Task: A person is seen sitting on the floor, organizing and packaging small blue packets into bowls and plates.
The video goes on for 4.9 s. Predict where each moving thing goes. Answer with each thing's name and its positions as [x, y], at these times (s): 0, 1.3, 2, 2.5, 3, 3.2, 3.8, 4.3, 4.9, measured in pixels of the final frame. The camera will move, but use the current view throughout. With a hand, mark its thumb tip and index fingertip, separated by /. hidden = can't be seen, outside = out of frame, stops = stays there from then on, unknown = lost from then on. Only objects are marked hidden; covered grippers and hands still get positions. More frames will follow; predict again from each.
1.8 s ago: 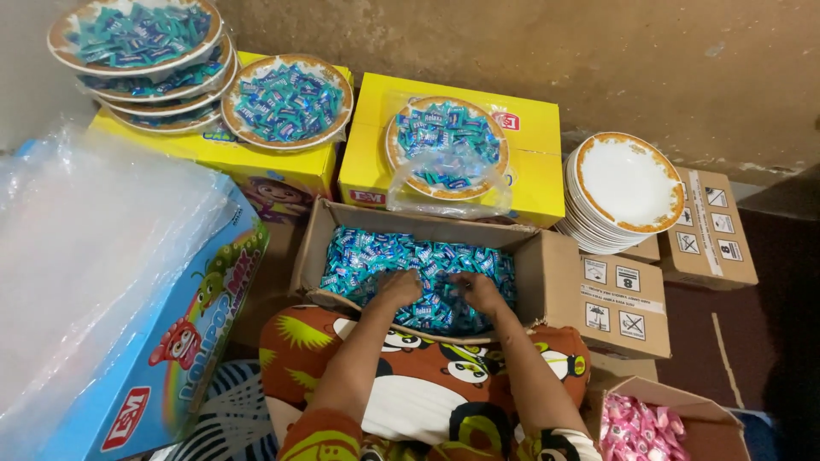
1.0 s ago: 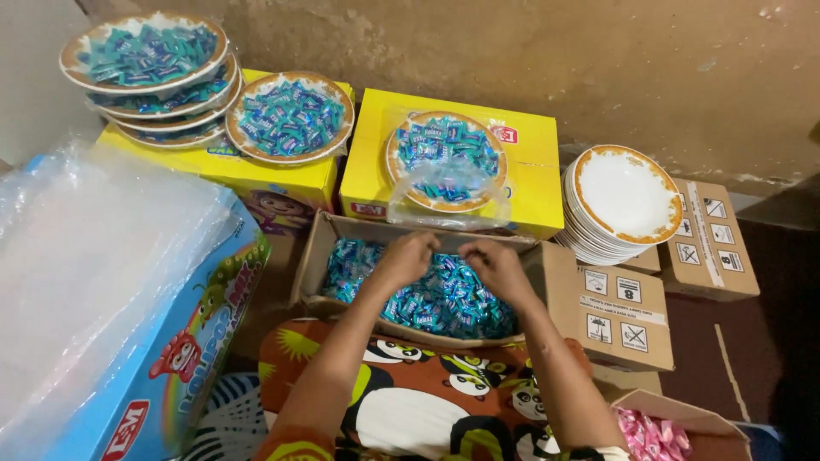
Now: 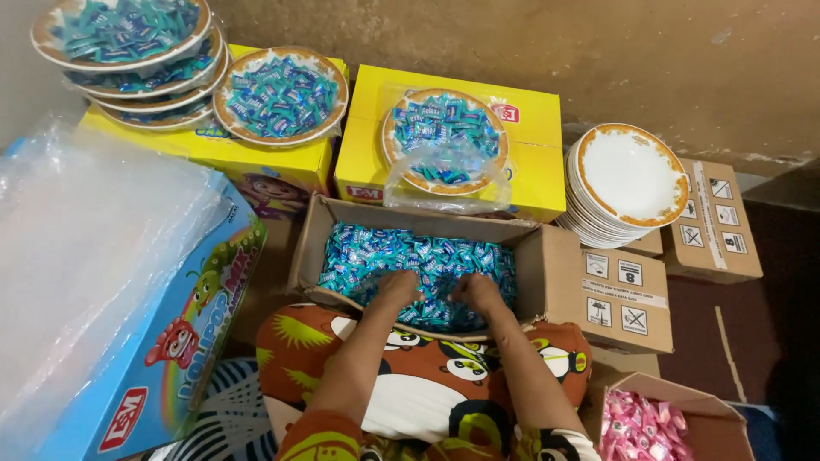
left hand: [420, 297]/[414, 289] [420, 258]/[424, 251] [401, 324]/[402, 317] [406, 285]/[409, 288] [427, 178]/[437, 150] [417, 239]/[424, 228] [405, 314]/[410, 308] [409, 301]/[407, 298] [427, 189]/[438, 164]
right hand: [452, 299]/[457, 296] [464, 256]/[458, 255] [466, 309]/[453, 297] [468, 296]/[457, 273] [478, 187]/[479, 151] [481, 234]/[472, 223] [458, 327]/[455, 316] [455, 293]/[451, 289] [470, 193]/[455, 169]

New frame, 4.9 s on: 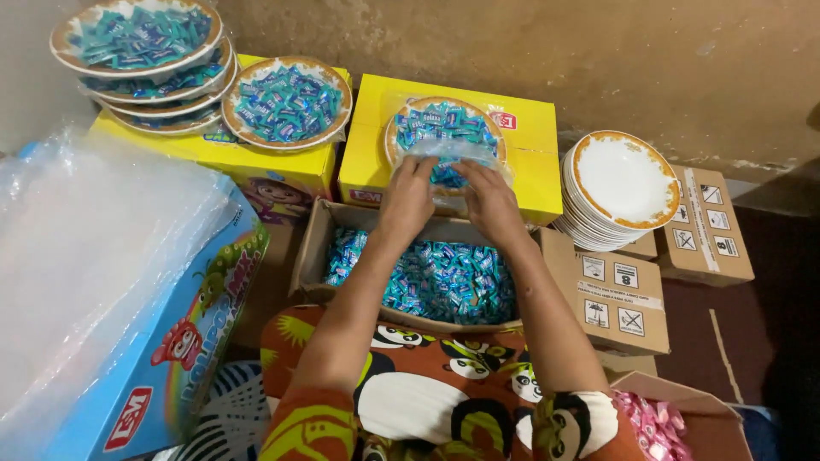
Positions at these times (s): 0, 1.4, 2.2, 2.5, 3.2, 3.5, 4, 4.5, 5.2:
left hand: [426, 192]/[437, 168] [399, 297]/[407, 290] [431, 192]/[452, 163] [416, 235]/[429, 228] [413, 312]/[411, 308] [420, 305]/[410, 303] [423, 254]/[429, 245] [426, 251]/[434, 247] [406, 299]/[409, 300]
right hand: [468, 196]/[454, 172] [458, 321]/[450, 311] [466, 191]/[465, 169] [476, 239]/[463, 236] [458, 314]/[452, 314] [460, 294]/[452, 283] [472, 267]/[459, 250] [462, 259]/[456, 256] [469, 318]/[462, 316]

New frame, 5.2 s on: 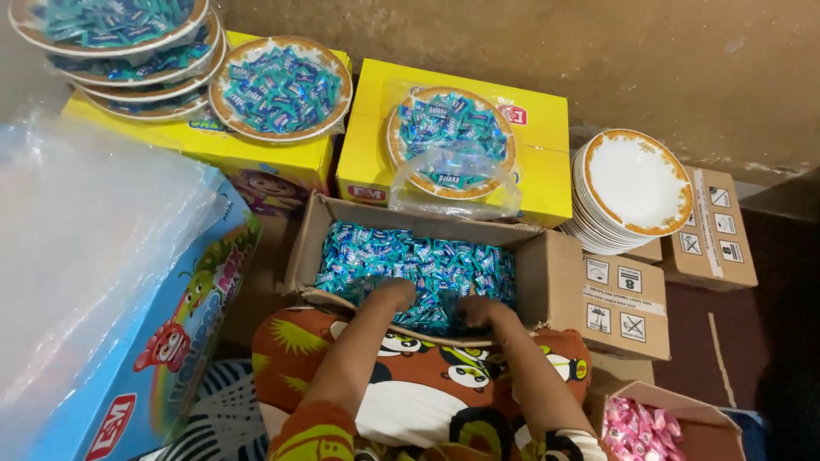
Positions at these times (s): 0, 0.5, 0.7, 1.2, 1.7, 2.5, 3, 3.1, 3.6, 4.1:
left hand: [403, 301]/[406, 302] [396, 280]/[406, 276] [409, 277]/[426, 267] [425, 217]/[440, 210] [403, 276]/[411, 271] [404, 287]/[407, 278] [398, 316]/[394, 308] [401, 317]/[394, 305] [405, 290]/[420, 279] [424, 201]/[442, 191]
right hand: [468, 323]/[461, 320] [452, 294]/[453, 285] [467, 291]/[457, 272] [492, 189]/[472, 173] [446, 185]/[445, 174] [451, 288]/[434, 284] [454, 323]/[449, 318] [453, 318]/[447, 314] [464, 296]/[454, 279] [481, 210]/[471, 199]

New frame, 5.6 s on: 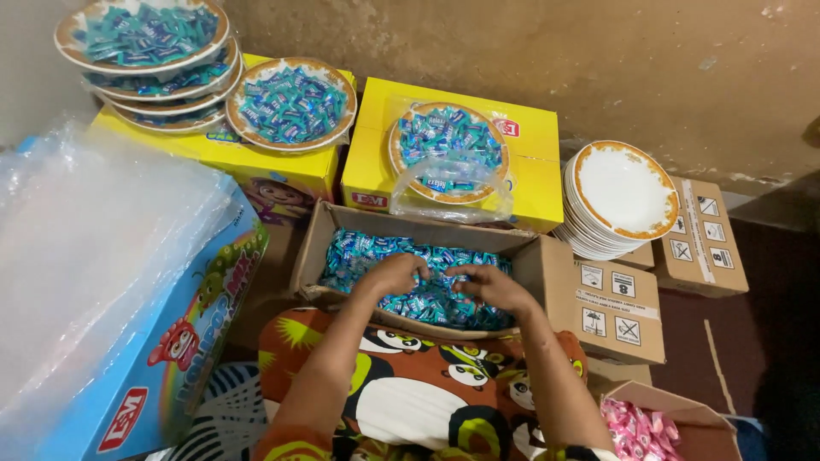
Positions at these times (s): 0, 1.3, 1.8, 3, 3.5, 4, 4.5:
handful of blue candy packets: hidden hidden hidden hidden [459, 309] [466, 289] [478, 163]
left hand: [410, 282]/[424, 278] [407, 302]/[407, 302] [406, 293]/[407, 278] [402, 273]/[415, 260] [399, 313]/[403, 307] [410, 293]/[412, 286] [435, 169]/[452, 152]
right hand: [460, 287]/[448, 275] [453, 321]/[452, 320] [461, 294]/[456, 281] [466, 285]/[457, 282] [466, 327]/[462, 320] [459, 294]/[456, 283] [481, 177]/[470, 150]

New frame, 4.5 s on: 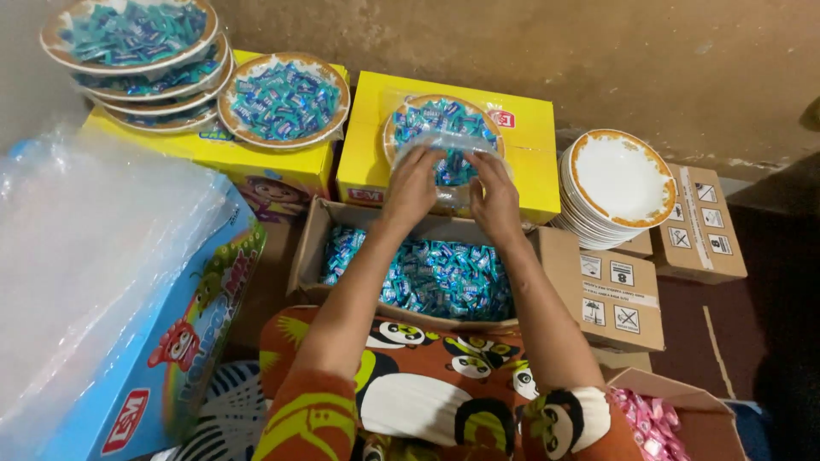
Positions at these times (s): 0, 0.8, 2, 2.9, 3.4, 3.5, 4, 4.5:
left hand: [429, 174]/[445, 156] [402, 317]/[400, 319] [427, 197]/[439, 183] [407, 292]/[415, 283] [401, 317]/[405, 310] [408, 315]/[407, 303] [406, 298]/[416, 290] [431, 192]/[435, 163]
right hand: [475, 180]/[463, 154] [461, 327]/[453, 323] [474, 194]/[459, 178] [460, 294]/[452, 289] [465, 322]/[448, 314] [461, 314]/[447, 301] [466, 294]/[454, 281] [477, 194]/[466, 168]

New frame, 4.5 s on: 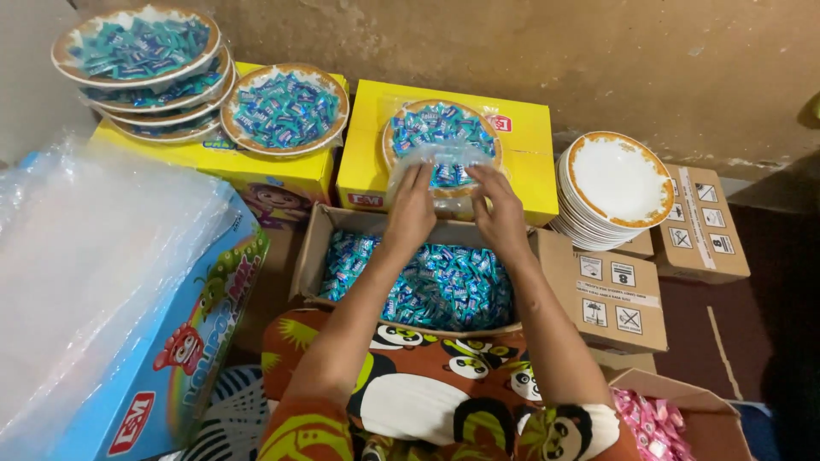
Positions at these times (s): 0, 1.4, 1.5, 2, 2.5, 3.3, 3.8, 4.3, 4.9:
handful of blue candy packets: hidden [457, 294] [458, 290] [461, 181] hidden hidden hidden hidden hidden
handful of blue candy packets: hidden hidden hidden hidden hidden [400, 288] [407, 269] [436, 183] hidden
handful of blue candy packets: hidden hidden hidden hidden hidden [457, 297] [463, 279] [465, 181] hidden
left hand: [430, 193]/[433, 164] [409, 297]/[418, 286] [409, 292]/[421, 271] [433, 188]/[441, 162] [415, 271]/[427, 262] [403, 298]/[404, 293] [407, 274]/[413, 261] [427, 197]/[441, 177] [412, 262]/[419, 262]
right hand: [475, 194]/[464, 169] [447, 296]/[448, 290] [453, 290]/[447, 286] [457, 189]/[456, 160] [458, 279]/[446, 274] [456, 299]/[447, 291] [461, 281]/[454, 270] [477, 188]/[468, 173] [439, 233]/[437, 242]

